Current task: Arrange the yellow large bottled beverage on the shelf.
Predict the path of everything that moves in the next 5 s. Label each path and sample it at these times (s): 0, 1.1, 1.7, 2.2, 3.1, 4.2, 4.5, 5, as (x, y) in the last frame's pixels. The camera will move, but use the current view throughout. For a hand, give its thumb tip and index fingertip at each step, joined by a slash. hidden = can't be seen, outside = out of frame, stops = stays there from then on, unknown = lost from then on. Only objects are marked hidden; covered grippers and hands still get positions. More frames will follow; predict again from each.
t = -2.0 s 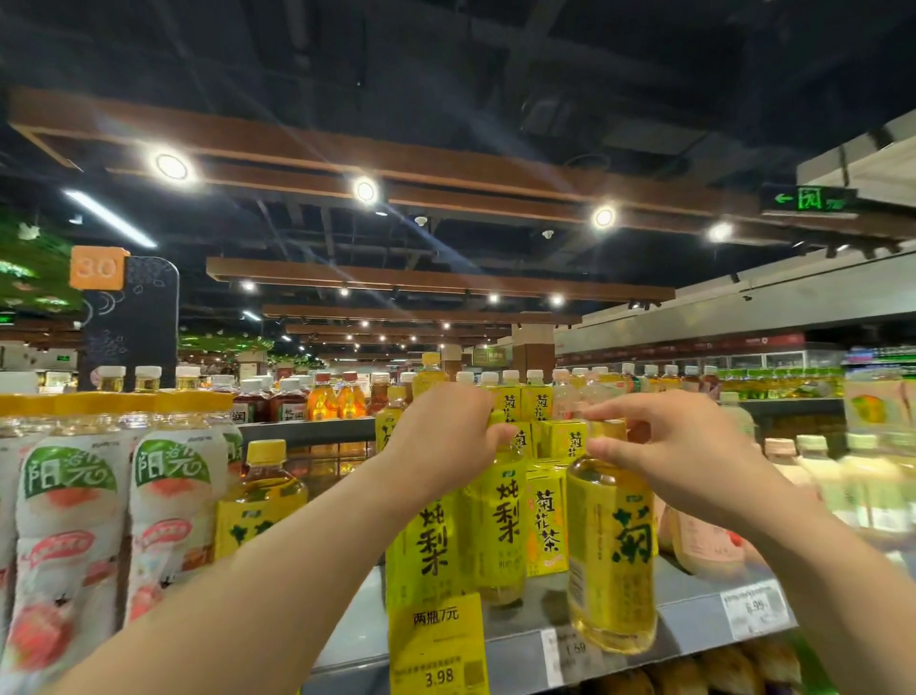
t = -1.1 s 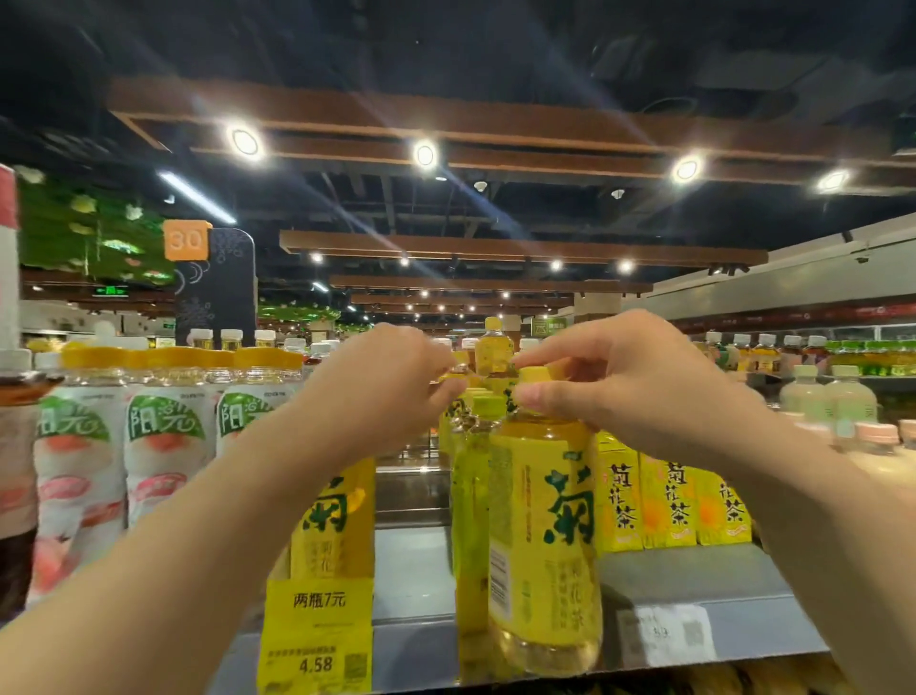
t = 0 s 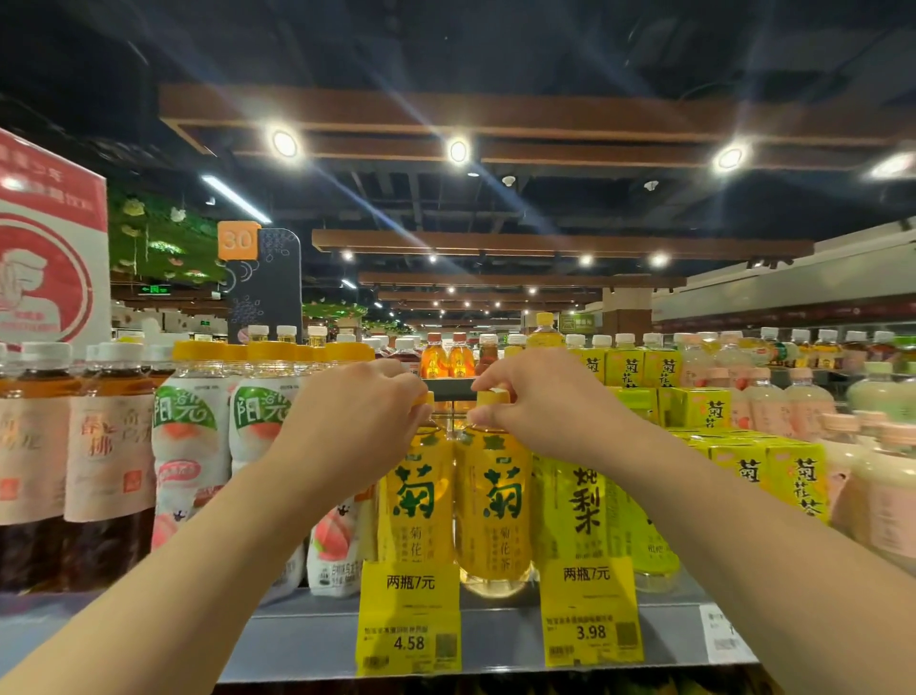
green pear drink bottle: (575, 502) (576, 497) (575, 498) (572, 496) (572, 496) (572, 496) (575, 498) (592, 486)
green pear drink bottle: (644, 513) (644, 513) (644, 513) (646, 492) (651, 494) (655, 506) stops
left hand: (437, 395)/(424, 394) (528, 399)/(501, 393) (523, 400)/(495, 407) (452, 392)/(443, 384) (440, 394)/(422, 410) (453, 417)/(456, 383) (509, 397)/(492, 375) (518, 402)/(503, 368)
right hand: (463, 409)/(467, 378) (540, 403)/(527, 374) (551, 404)/(539, 377) (614, 395)/(605, 380) (604, 386)/(604, 363) (543, 406)/(541, 377) (547, 409)/(550, 375) (577, 398)/(570, 357)

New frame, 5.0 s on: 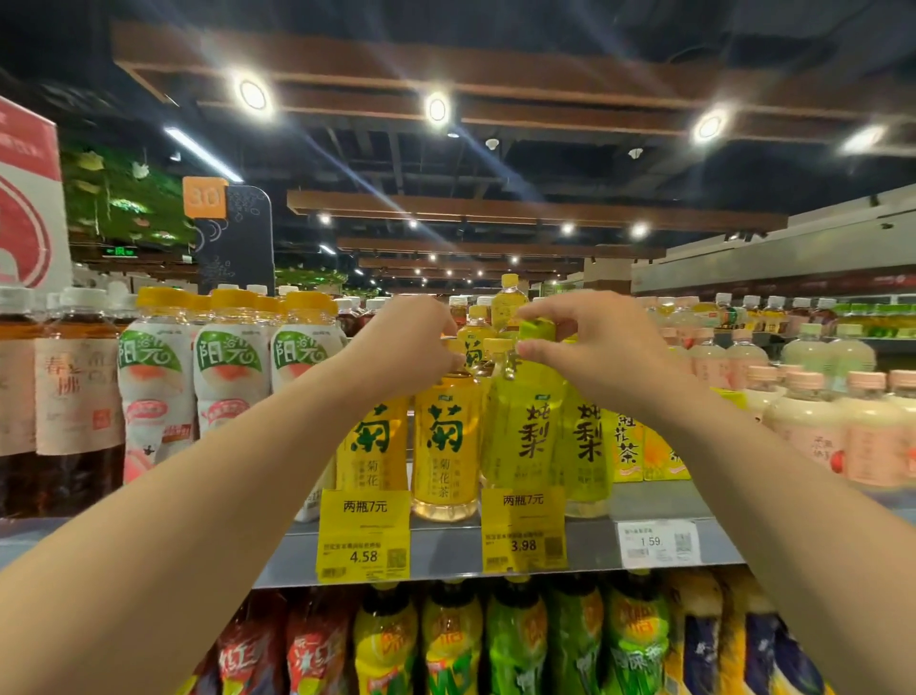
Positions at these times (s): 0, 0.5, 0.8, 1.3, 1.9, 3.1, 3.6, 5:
yellow chrysanthemum tea bottle: (447, 436) (510, 438) (495, 434) (517, 435) stops
yellow chrysanthemum tea bottle: (372, 441) (372, 441) (372, 441) (375, 431) (374, 435) (273, 447) (247, 458) (593, 421)
green pear drink bottle: (525, 418) (598, 404) (553, 416) (457, 416) (449, 431) stops
green pear drink bottle: (584, 433) (584, 433) (584, 433) (584, 433) (584, 433) (409, 377) (377, 434) (372, 409)
left hand: (467, 348)/(456, 319) (529, 346)/(518, 337) (520, 347)/(531, 326) (403, 344)/(392, 336) (406, 352)/(397, 324) (318, 342)/(303, 324) (299, 350)/(289, 315) (543, 375)/(525, 339)
right hand: (515, 341)/(513, 305) (592, 305)/(589, 270) (548, 309)/(544, 280) (447, 331)/(448, 302) (433, 354)/(433, 328) (403, 275)/(405, 254) (340, 359)/(361, 348) (582, 396)/(592, 350)

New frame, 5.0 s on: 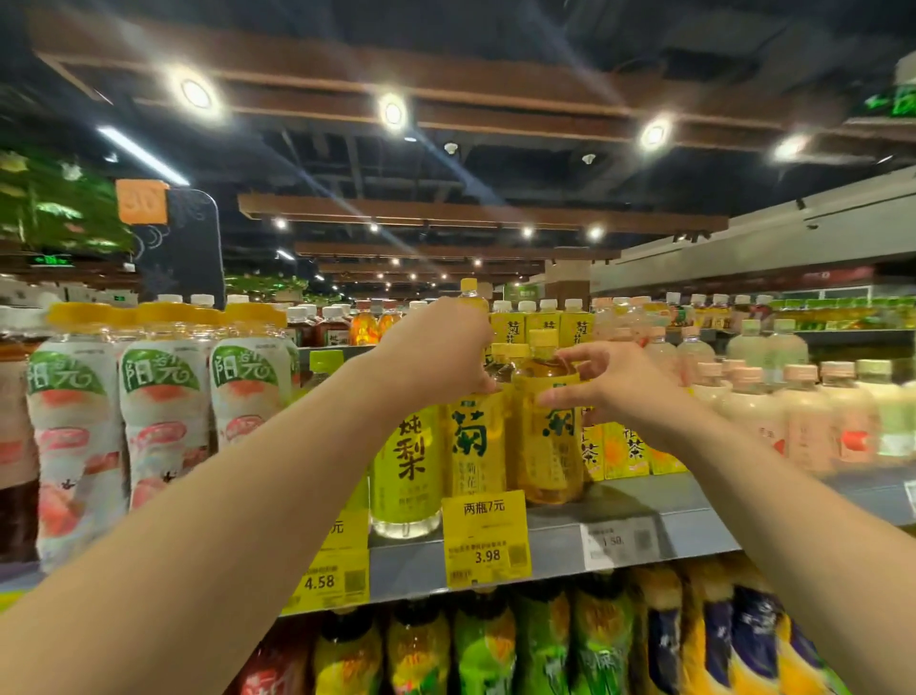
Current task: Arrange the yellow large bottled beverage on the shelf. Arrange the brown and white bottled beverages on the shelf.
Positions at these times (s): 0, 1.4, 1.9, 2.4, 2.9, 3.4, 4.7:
brown tea bottle with pink label: outside outside outside (11, 445) (7, 445) outside outside
white peach drink bottle: (167, 427) (167, 427) (167, 427) (167, 427) (167, 427) (167, 427) (102, 440)
left hand: (499, 381)/(481, 345) (317, 365)/(316, 333) outside outside outside outside outside
right hand: (537, 401)/(547, 353) (454, 352)/(454, 339) outside outside outside outside (50, 315)/(84, 308)

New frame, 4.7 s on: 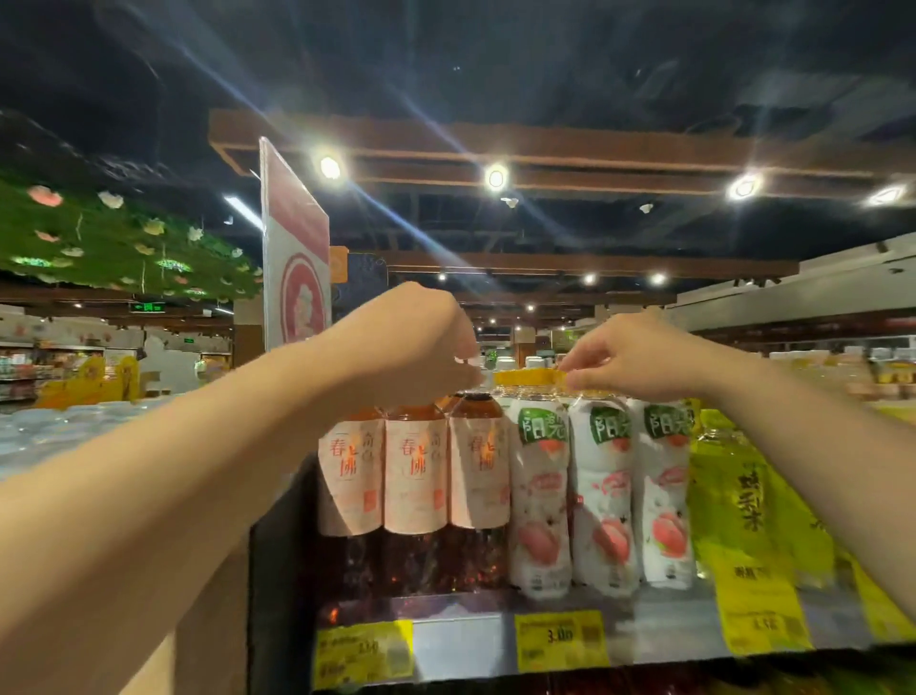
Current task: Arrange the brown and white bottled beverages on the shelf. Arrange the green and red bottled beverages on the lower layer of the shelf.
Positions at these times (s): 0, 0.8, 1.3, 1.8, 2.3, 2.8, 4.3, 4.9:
left hand: (484, 362)/(465, 363) (559, 375)/(541, 378) (558, 374)/(537, 377) (631, 445)/(619, 385) outside outside/(370, 667) outside outside/(553, 692)
right hand: (557, 380)/(552, 373) (600, 376)/(586, 362) (642, 371)/(632, 374) (689, 449)/(674, 430) outside outside outside outside

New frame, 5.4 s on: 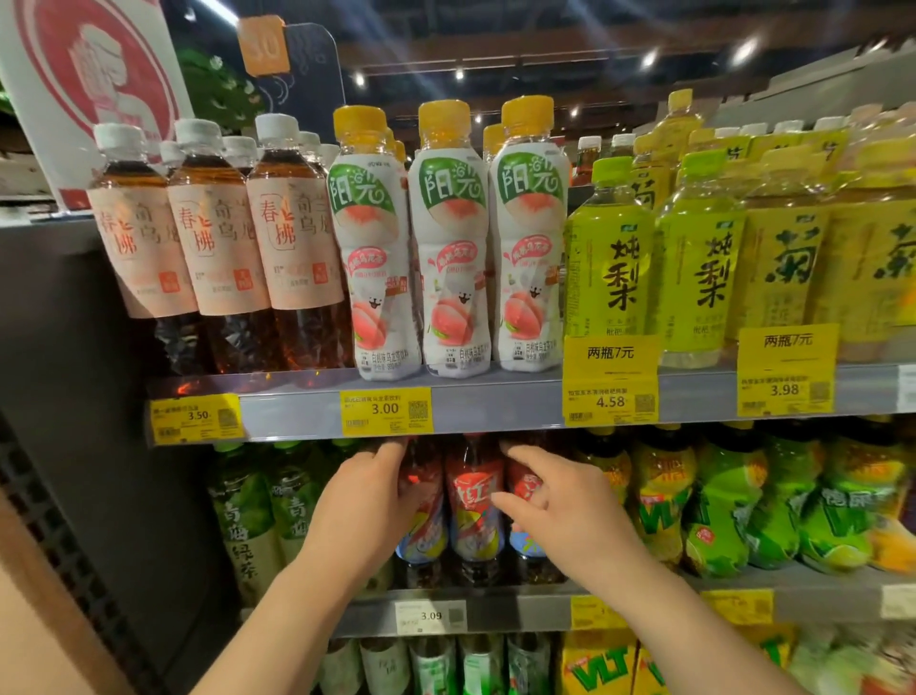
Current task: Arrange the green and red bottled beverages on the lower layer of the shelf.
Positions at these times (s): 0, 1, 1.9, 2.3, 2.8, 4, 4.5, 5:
yellow lemon tea bottle with black cap: (663, 499) (664, 542) (679, 508) (689, 513) (697, 513) (659, 495) stops
green lime tea bottle with black cap: (726, 502) (726, 502) (726, 502) (730, 506) (737, 509) hidden (708, 464) (753, 534)
left hand: (429, 476)/(409, 443) (561, 473)/(525, 479) (602, 518)/(585, 482) (702, 466)/(646, 460) (715, 477)/(680, 478) (873, 490)/(809, 418) (836, 456)/(807, 452) (846, 467)/(825, 458)
right hand: (491, 488)/(500, 445) (581, 480)/(635, 480) (754, 457)/(757, 437) (732, 458)/(761, 459) (723, 473)/(777, 478) (901, 450)/(901, 423) (874, 478)/(911, 457) (884, 474)/outside

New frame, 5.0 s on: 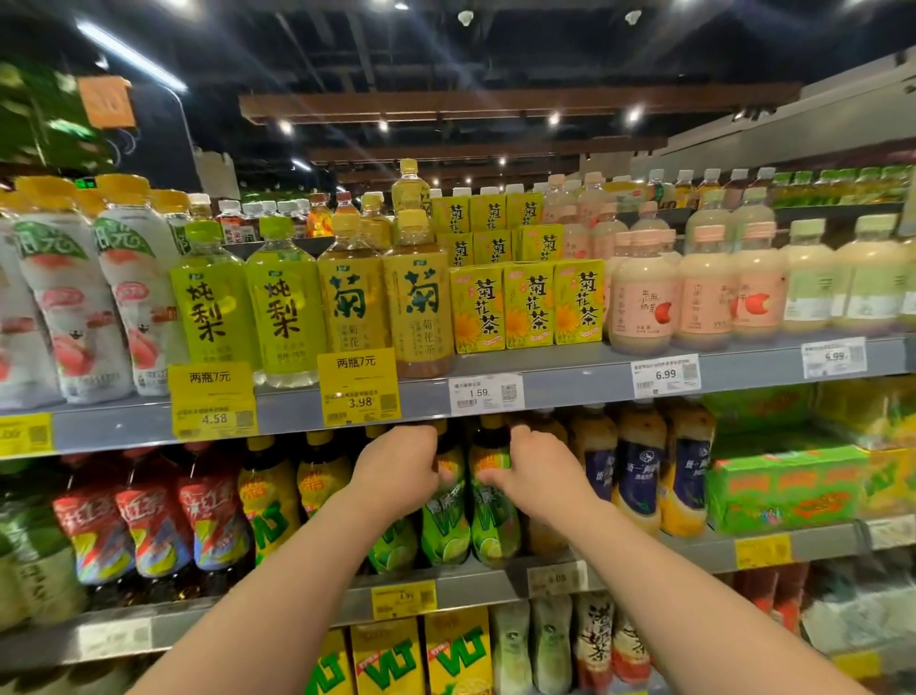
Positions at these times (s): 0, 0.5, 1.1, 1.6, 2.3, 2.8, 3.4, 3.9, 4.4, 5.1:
green lime tea bottle with black cap: (392, 530) (390, 528) (390, 502) (390, 502) (390, 502) (390, 502) (390, 502) (390, 502) hidden hidden
milk tea bottle with navy label: (595, 459) (595, 459) (595, 459) (595, 459) (595, 459) (595, 459) (616, 505) (615, 498) (607, 480) (607, 480)
milk tea bottle with navy label: (687, 467) (687, 467) (687, 467) (687, 467) (687, 467) (687, 467) (695, 474) (690, 476) (681, 447) (681, 447)
green drink carton multipack: (784, 484) (784, 484) (784, 484) (784, 484) (784, 484) (784, 484) (784, 484) (784, 484) (757, 492) (752, 485)
left hand: (450, 465)/(427, 458) (446, 463)/(423, 459) (552, 489)/(531, 442) (582, 441)/(547, 440) (566, 451)/(538, 444) (649, 473)/(612, 431) (662, 432)/(637, 428) (686, 442)/(639, 428) (783, 486)/(747, 445) (779, 485)/(740, 448)
right hand: (477, 468)/(513, 449) (518, 487)/(528, 442) (623, 488)/(625, 464) (601, 442)/(617, 437) (629, 435)/(624, 416) (706, 420)/(722, 410) (692, 432)/(708, 441) (708, 442)/(705, 428) (820, 466)/(810, 428) (826, 479)/(812, 434)

